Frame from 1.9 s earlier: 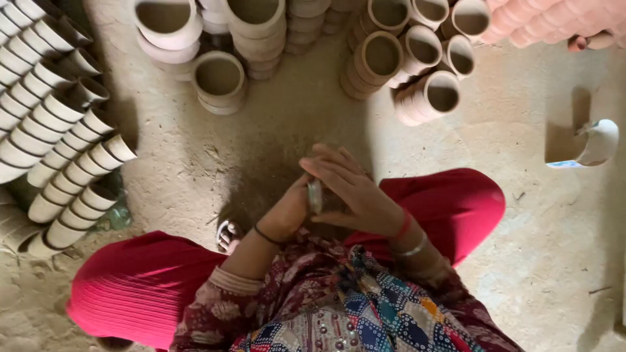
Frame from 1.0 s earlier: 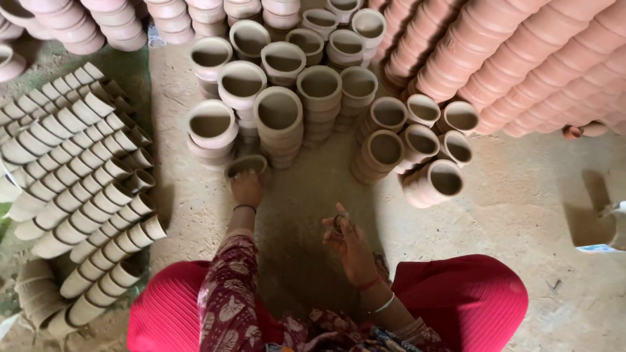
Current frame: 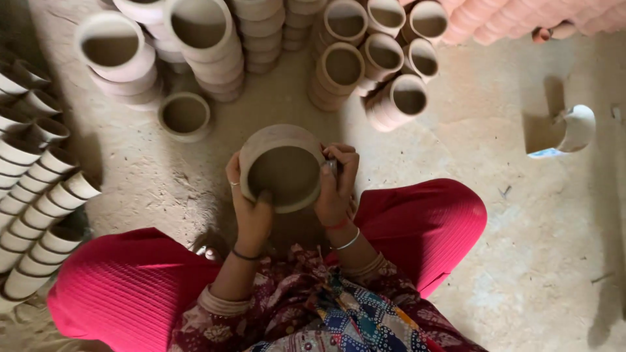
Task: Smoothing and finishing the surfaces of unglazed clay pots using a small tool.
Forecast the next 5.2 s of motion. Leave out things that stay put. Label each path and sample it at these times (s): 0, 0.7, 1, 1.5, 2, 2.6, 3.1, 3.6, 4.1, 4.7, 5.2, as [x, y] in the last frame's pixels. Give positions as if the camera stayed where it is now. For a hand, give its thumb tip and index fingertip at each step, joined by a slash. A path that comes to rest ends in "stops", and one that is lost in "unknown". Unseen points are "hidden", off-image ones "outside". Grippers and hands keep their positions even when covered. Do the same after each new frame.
wide unglazed clay bowl: [282, 169] [265, 209] [265, 185] [274, 215] [261, 178] [284, 228] [283, 212] [277, 204] [250, 199] [242, 198] [259, 202]
small metal ring scraper: [331, 167] [297, 179] [317, 173] [293, 193] [319, 168] [281, 215] [299, 188] [316, 162] [276, 209] [282, 232] [273, 223]
left hand: [263, 196]/[240, 151] [247, 194]/[227, 162] [256, 201]/[226, 168] [262, 225]/[265, 185] [271, 204]/[243, 177] [270, 232]/[270, 209] [260, 202]/[263, 188] [271, 204]/[269, 227] [250, 198]/[259, 222] [207, 194]/[224, 224] [242, 193]/[240, 222]
right hand: [328, 162]/[329, 150] [278, 188]/[275, 174] [302, 183]/[301, 161] [291, 197]/[278, 183] [313, 173]/[312, 153] [282, 212]/[271, 201] [329, 152]/[309, 143] [325, 169]/[322, 142] [256, 213]/[267, 186] [269, 237]/[275, 212] [254, 231]/[266, 199]

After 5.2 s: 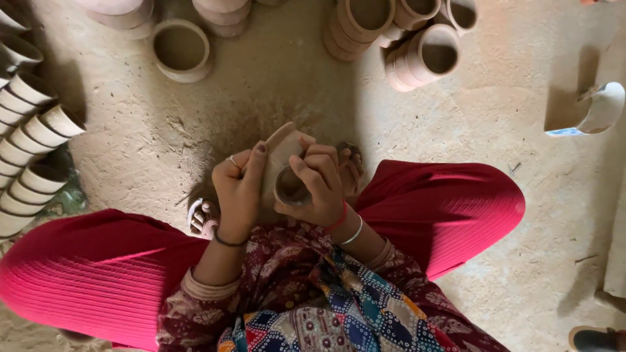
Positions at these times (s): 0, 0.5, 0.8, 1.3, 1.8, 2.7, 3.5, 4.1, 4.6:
wide unglazed clay bowl: [282, 161] [279, 161] [265, 153] [320, 155] [288, 159] [279, 162] [279, 166] [283, 184] [312, 179]
small metal ring scraper: [292, 186] [299, 178] [290, 178] [354, 123] [311, 168] [301, 180] [338, 156] [313, 166] [327, 136]
left hand: [257, 147]/[253, 180] [249, 141]/[256, 174] [240, 143]/[246, 174] [306, 169]/[278, 182] [283, 156]/[271, 185] [241, 146]/[242, 185] [262, 212]/[276, 158] [300, 227]/[311, 194] [308, 231]/[320, 205]
right hand: [270, 191]/[290, 158] [278, 184]/[293, 150] [276, 181]/[288, 152] [363, 127]/[350, 103] [293, 169]/[309, 137] [280, 181]/[300, 151] [351, 159]/[330, 128] [304, 179]/[298, 153] [336, 143]/[310, 128]

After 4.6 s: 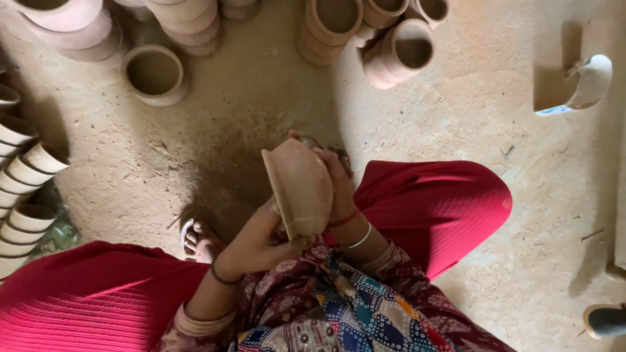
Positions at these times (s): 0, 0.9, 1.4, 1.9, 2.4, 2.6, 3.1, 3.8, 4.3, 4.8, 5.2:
wide unglazed clay bowl: [298, 188] [270, 186] [304, 193] [275, 175] [293, 192] [285, 195] [311, 197] [300, 133] [313, 119] [371, 97] [404, 96]
small metal ring scraper: [309, 144] [314, 200] [328, 188] [341, 176] [335, 210] [317, 192] hidden hidden hidden hidden hidden
left hand: [300, 240]/[309, 212] [287, 236]/[299, 207] [296, 227]/[309, 212] [280, 228]/[290, 159] [300, 243]/[313, 217] [308, 239]/[318, 214] [303, 242]/[316, 230] [266, 153]/[282, 145] [268, 153]/[307, 115] [356, 146]/[367, 131] [372, 132]/[385, 122]
right hand: [319, 149]/[292, 136] [305, 204]/[305, 174] [337, 152]/[320, 145] [341, 186]/[334, 146] [325, 212]/[324, 184] [311, 196]/[307, 170] [329, 159]/[308, 148] [331, 147]/[307, 139] [339, 135]/[313, 122] [377, 131]/[361, 117] [391, 137]/[373, 115]

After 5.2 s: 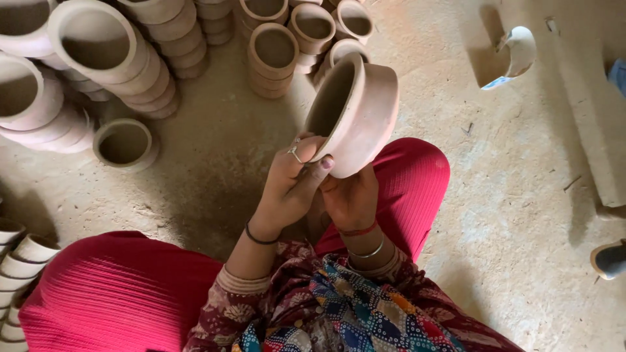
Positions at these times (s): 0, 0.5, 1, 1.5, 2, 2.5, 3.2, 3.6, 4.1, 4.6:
wide unglazed clay bowl: [352, 115] [350, 124] [359, 123] [338, 124] [271, 154] [280, 155] [267, 168] [290, 180] [257, 177] [262, 189]
small metal ring scraper: hidden hidden hidden hidden [345, 163] [353, 150] [318, 171] [324, 139] [268, 226] [288, 164]
left hand: [329, 158]/[338, 146] [349, 179]/[362, 163] [359, 176]/[372, 156] [354, 181]/[358, 161] [210, 141]/[236, 128] [221, 143]/[248, 130] [220, 166]/[242, 148] [240, 190]/[255, 201] [214, 190]/[245, 194] [239, 194]/[256, 209]
right hand: [358, 151]/[335, 137] [359, 159]/[354, 137] [388, 156]/[376, 139] [381, 144]/[360, 132] [353, 178]/[339, 145] [361, 167]/[355, 128] [299, 168]/[316, 149] [305, 168]/[330, 136] [252, 232]/[268, 207] [268, 166]/[273, 162]

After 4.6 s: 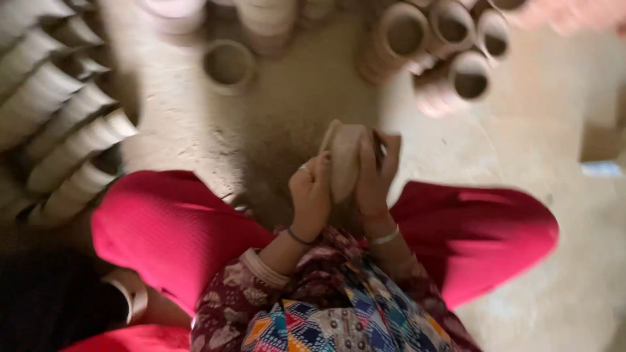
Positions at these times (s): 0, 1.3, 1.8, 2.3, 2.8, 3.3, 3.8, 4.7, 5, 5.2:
wide unglazed clay bowl: [343, 160] [342, 150] [325, 147] [359, 168] [323, 155] [325, 161] [335, 163] [323, 163] [321, 160] [320, 165]
small metal ring scraper: [380, 150] [353, 167] [338, 191] [334, 192] [330, 193] [348, 163] [378, 135] [336, 194] [331, 179] [329, 186]
left hand: [322, 155]/[326, 176] [321, 148]/[332, 174] [294, 152]/[313, 178] [339, 183]/[331, 198] [294, 157]/[308, 182] [307, 167]/[315, 191] [311, 152]/[318, 177] [300, 165]/[310, 188] [301, 161]/[311, 185] [297, 160]/[312, 180]
right hand: [361, 142]/[367, 141] [337, 164]/[356, 142] [319, 190]/[340, 173] [376, 148]/[388, 131] [313, 191]/[334, 172] [336, 158]/[352, 139] [377, 138]/[374, 125] [319, 185]/[340, 166] [321, 175]/[339, 165] [317, 185]/[333, 169]

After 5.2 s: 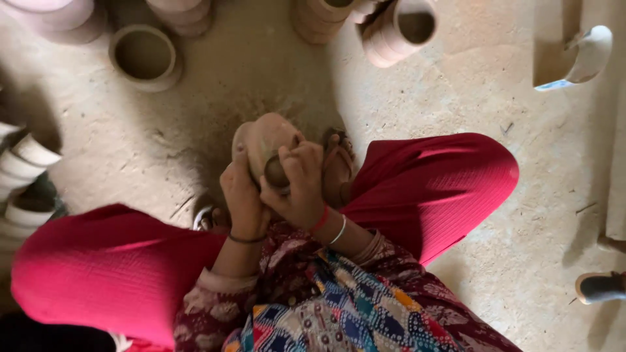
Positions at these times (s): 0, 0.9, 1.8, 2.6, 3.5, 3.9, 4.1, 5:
wide unglazed clay bowl: [267, 149] [310, 133] [295, 164] [289, 157] [278, 146] [269, 152] [269, 153] [297, 158]
small metal ring scraper: [278, 172] hidden [306, 185] [294, 183] [285, 190] [283, 205] [286, 185] [347, 113]
left hand: [239, 147]/[261, 166] [255, 124]/[261, 111] [264, 156]/[273, 186] [257, 153]/[271, 186] [245, 144]/[259, 178] [226, 144]/[251, 163] [225, 145]/[250, 166] [259, 157]/[273, 165]
right hand: [264, 174]/[279, 153] [364, 103]/[337, 89] [291, 184]/[305, 162] [279, 179]/[295, 157] [267, 185]/[282, 162] [287, 187]/[293, 165] [266, 203]/[277, 156] [352, 123]/[345, 99]

